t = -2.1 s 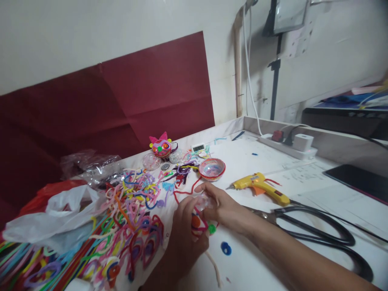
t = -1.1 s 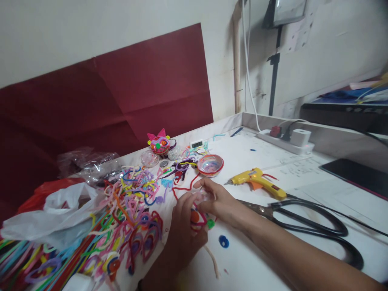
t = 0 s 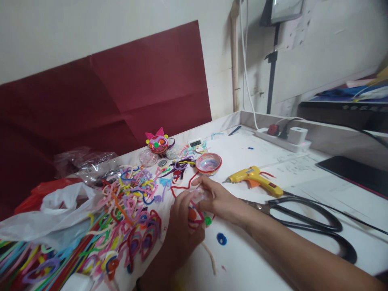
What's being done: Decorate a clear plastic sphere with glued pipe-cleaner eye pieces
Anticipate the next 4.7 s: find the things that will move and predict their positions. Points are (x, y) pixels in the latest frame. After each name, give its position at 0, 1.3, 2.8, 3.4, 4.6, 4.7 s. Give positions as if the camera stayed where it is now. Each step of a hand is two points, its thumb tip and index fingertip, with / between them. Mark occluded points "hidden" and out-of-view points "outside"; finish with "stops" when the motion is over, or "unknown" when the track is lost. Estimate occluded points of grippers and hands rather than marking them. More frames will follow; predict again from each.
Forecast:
left hand: (199, 221)/(193, 194) (200, 221)/(193, 194) (187, 208)/(183, 187) (184, 203)/(180, 186) (186, 204)/(186, 191) (185, 203)/(185, 191)
right hand: (200, 207)/(193, 187) (206, 221)/(190, 185) (206, 220)/(191, 184) (205, 220)/(190, 185) (218, 196)/(204, 174) (234, 180)/(224, 169)

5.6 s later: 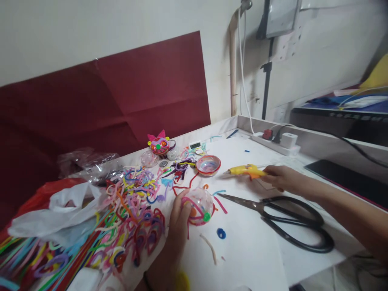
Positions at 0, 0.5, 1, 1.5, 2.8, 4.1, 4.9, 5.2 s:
yellow hot glue gun: (251, 171) (250, 176) (232, 200) (226, 203) (224, 209) (225, 210) stops
right hand: (261, 175)/(263, 182) (255, 186)/(259, 192) (234, 212)/(236, 215) (231, 215)/(229, 217) (230, 217)/(223, 210) (230, 218)/(230, 220) (230, 219)/(228, 218) (232, 221)/(227, 217)

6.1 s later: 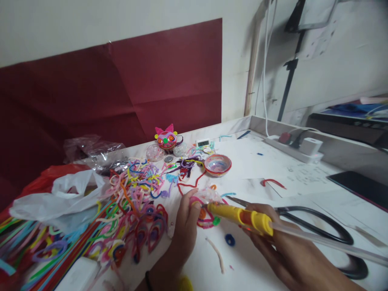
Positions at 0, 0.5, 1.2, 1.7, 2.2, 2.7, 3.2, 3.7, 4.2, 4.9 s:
yellow hot glue gun: (251, 220) (253, 213) (260, 197) (270, 180) (268, 179) (270, 184) stops
right hand: (253, 229)/(247, 227) (253, 226)/(246, 227) (254, 209)/(272, 223) (266, 187)/(272, 190) (264, 183)/(273, 184) (213, 207)/(206, 189) (205, 205)/(200, 189) (203, 204)/(199, 186) (215, 180)/(216, 181) (205, 207)/(205, 187)

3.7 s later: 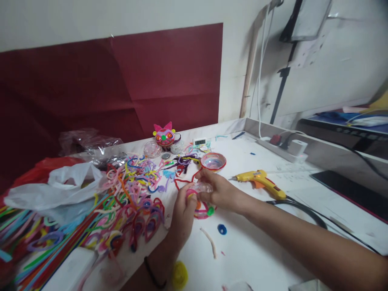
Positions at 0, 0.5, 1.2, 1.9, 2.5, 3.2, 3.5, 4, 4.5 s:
clear plastic sphere shell with pipe-cleaner decorations: (201, 199) (201, 197) (201, 199) (200, 198) (196, 195) (193, 196) (195, 198) (196, 200) (195, 201)
left hand: (193, 195)/(193, 185) (189, 191)/(190, 182) (191, 191)/(193, 185) (189, 191)/(190, 183) (182, 189)/(183, 183) (186, 194)/(182, 191) (184, 187)/(185, 186) (179, 192)/(184, 187) unknown
right hand: (199, 196)/(196, 180) (211, 174)/(212, 175) (201, 198)/(202, 181) (201, 201)/(201, 180) (211, 198)/(208, 182) (205, 188)/(206, 183) (202, 195)/(203, 183) (202, 195)/(202, 185) (207, 187)/(203, 181)

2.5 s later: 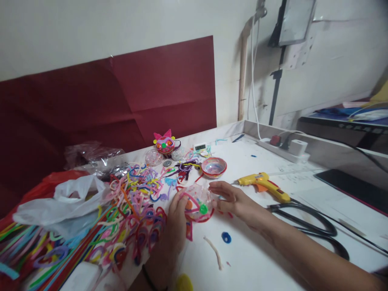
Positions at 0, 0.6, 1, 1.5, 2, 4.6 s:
left hand: (184, 197)/(185, 190) (187, 202)/(184, 199) (185, 194)/(187, 194) (181, 200)/(186, 194) unknown
right hand: (212, 205)/(209, 188) (205, 195)/(207, 189) (203, 202)/(204, 190) (203, 202)/(203, 191) (207, 193)/(204, 188) (178, 160)/(173, 161)

